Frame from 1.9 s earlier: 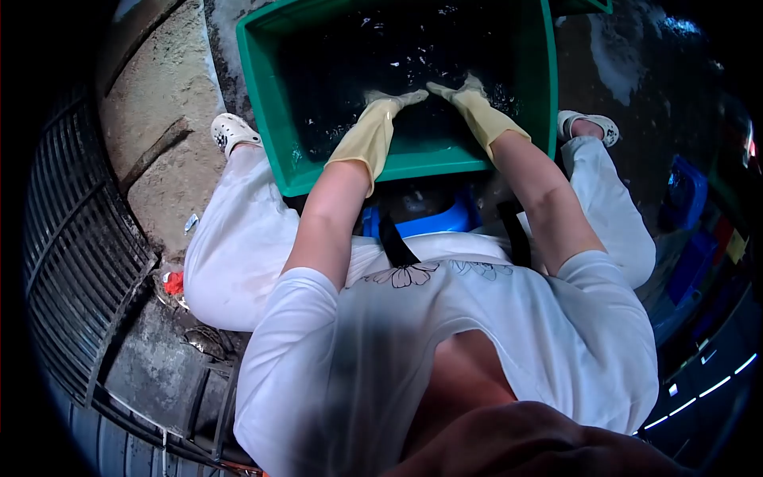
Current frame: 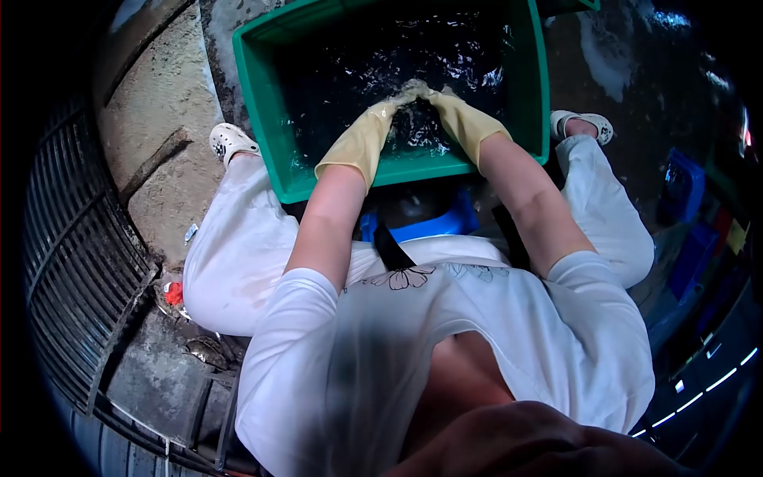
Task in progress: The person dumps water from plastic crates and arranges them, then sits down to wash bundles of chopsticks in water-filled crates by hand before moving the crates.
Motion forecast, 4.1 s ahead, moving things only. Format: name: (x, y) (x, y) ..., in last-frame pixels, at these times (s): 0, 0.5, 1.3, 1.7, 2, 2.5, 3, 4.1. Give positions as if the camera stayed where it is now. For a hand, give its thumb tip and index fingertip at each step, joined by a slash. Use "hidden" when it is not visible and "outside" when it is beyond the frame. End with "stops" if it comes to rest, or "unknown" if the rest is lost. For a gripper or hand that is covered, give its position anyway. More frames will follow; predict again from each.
bundle of black chopsticks: (417, 110) (458, 119) (507, 61) outside hidden hidden hidden hidden
left hand: (409, 91)/(415, 94) (436, 102)/(456, 107) (520, 134)/(528, 132) outside outside (421, 33)/(403, 10) (366, 120)/(342, 114) (392, 98)/(397, 97)
right hand: (417, 88)/(412, 86) (475, 121)/(445, 102) (515, 126)/(507, 99) outside outside outside (443, 85)/(460, 74) (397, 82)/(400, 87)

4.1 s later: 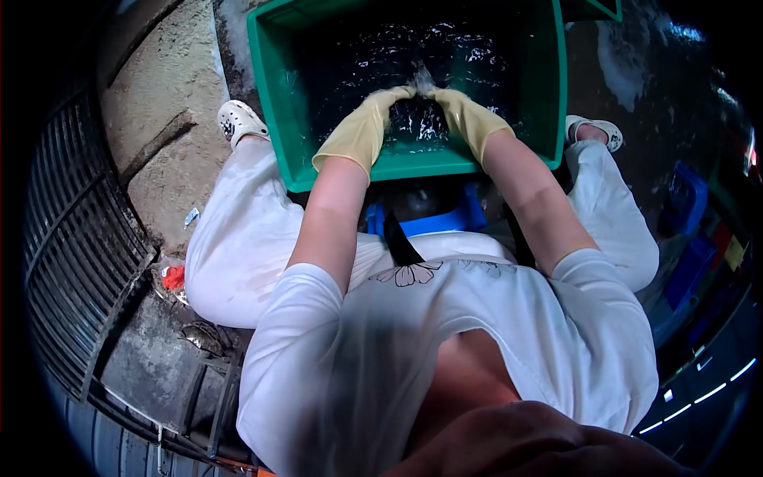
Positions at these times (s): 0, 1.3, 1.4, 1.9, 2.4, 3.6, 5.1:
bundle of black chopsticks: (420, 105) (511, 174) (513, 171) (536, 60) outside hidden hidden
left hand: (407, 91)/(412, 90) (533, 184)/(535, 191) (537, 199)/(537, 207) (559, 136)/(544, 120) outside (351, 67)/(324, 72) (432, 99)/(435, 104)
right hand: (415, 75)/(416, 80) (551, 213)/(522, 171) (547, 220)/(526, 184) (557, 126)/(535, 95) outside (481, 53)/(502, 48) (472, 113)/(436, 104)

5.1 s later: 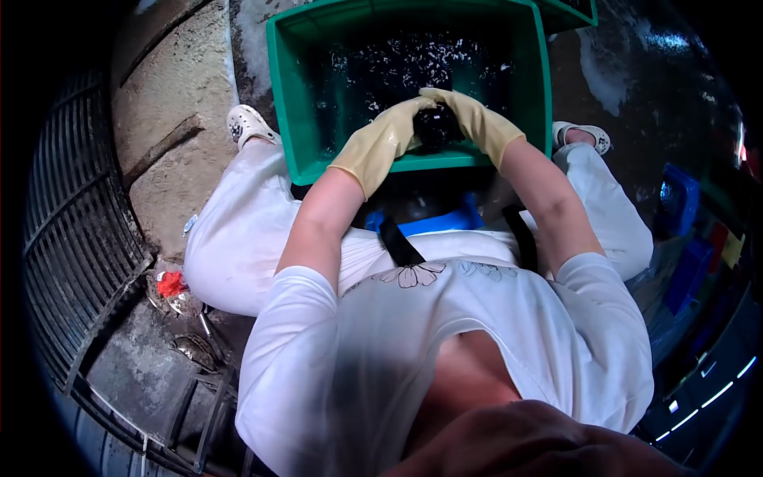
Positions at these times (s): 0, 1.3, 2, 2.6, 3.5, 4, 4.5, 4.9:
bundle of black chopsticks: (435, 117) outside hidden hidden hidden hidden hidden hidden
bundle of black chopsticks: hidden hidden hidden (401, 98) (424, 109) (425, 103) (464, 103) (517, 133)
left hand: (430, 104)/(432, 110) outside (390, 44)/(365, 26) (351, 96)/(321, 115) (417, 100)/(421, 109) (416, 120)/(416, 112) (472, 113)/(476, 118) (526, 145)/(522, 149)
right hand: (466, 117)/(433, 110) outside outside (475, 75)/(505, 69) (443, 94)/(430, 104) (432, 102)/(423, 100) (467, 119)/(455, 109) (522, 143)/(509, 131)

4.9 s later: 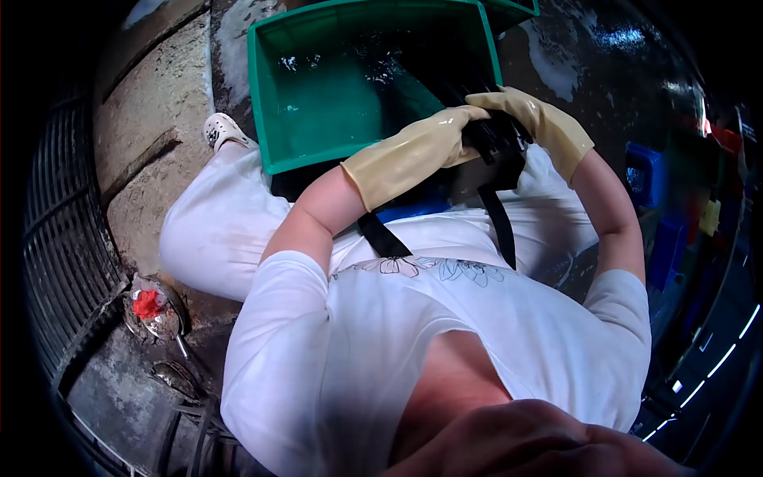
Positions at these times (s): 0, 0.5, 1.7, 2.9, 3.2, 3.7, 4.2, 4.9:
bundle of black chopsticks: (475, 110) (439, 30) hidden hidden hidden hidden hidden hidden
small bundle of black chopsticks: hidden hidden hidden (416, 116) (389, 119) (381, 97) (327, 83) (364, 93)
left hand: (483, 115)/(481, 121) (449, 60)/(444, 52) (391, 75)/(387, 38) (374, 98)/(381, 97) (365, 112)/(368, 110) (357, 100)/(356, 91) (304, 106)/(289, 110) (348, 122)/(338, 113)
right hand: (479, 113)/(467, 107) (443, 39)/(434, 36) outside (475, 44)/(485, 46) stops

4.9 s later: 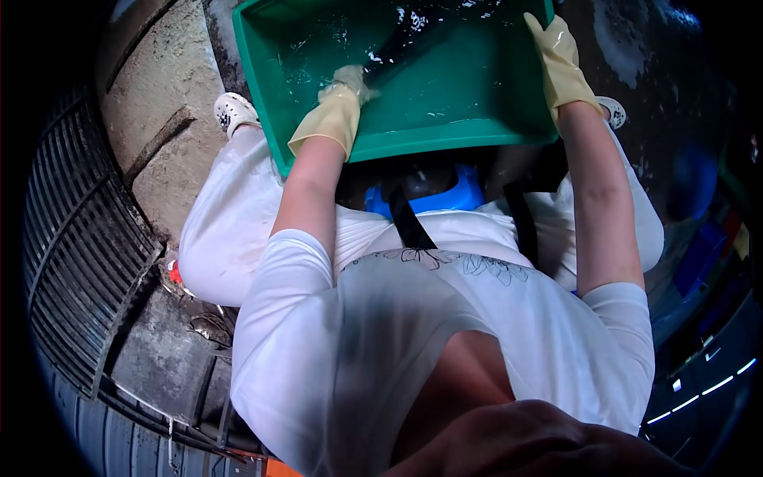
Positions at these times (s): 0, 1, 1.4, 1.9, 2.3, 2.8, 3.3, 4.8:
small bundle of black chopsticks: (391, 57) (395, 57) (433, 64) (453, 60) (431, 77) (469, 90) (494, 28) hidden
left hand: (373, 91)/(361, 79) (395, 89)/(399, 96) (424, 105)/(422, 113) (462, 91)/(456, 98) (436, 97)/(436, 93) (491, 90)/(486, 107) (414, 53)/(447, 42) (405, 75)/(393, 75)
right hand: (526, 15)/(542, 20) (469, 45)/(480, 34) (494, 29)/(435, 14) (477, 17)/(454, 11) (455, 46)/(437, 50) (469, 43)/(455, 39) outside (527, 16)/outside

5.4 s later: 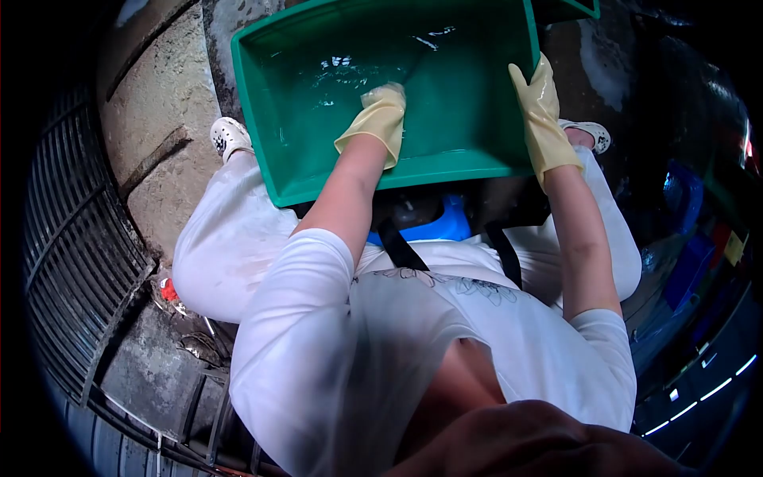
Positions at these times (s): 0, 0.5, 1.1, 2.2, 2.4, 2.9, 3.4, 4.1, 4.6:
green plastic crate: (387, 93) (388, 82) (395, 79) (389, 76) (391, 73) (402, 151) (406, 153) (423, 80) (426, 37)
thin stick: (411, 69) (312, 60) hidden hidden hidden hidden hidden hidden hidden
left hand: (399, 105)/(394, 101) (292, 111)/(296, 112) (214, 271)/(219, 272) (325, 184)/(327, 174) (328, 175)/(326, 169) (280, 204)/(300, 184) (278, 176)/(301, 152) (328, 24)/(297, 10) outside
right hand: (513, 64)/(533, 50) (519, 66)/(531, 58) (505, 116)/(508, 94) (479, 175)/(486, 158) (481, 167)/(490, 159) (522, 214)/(523, 186) (530, 194)/(541, 158) (572, 57)/(571, 40) outside

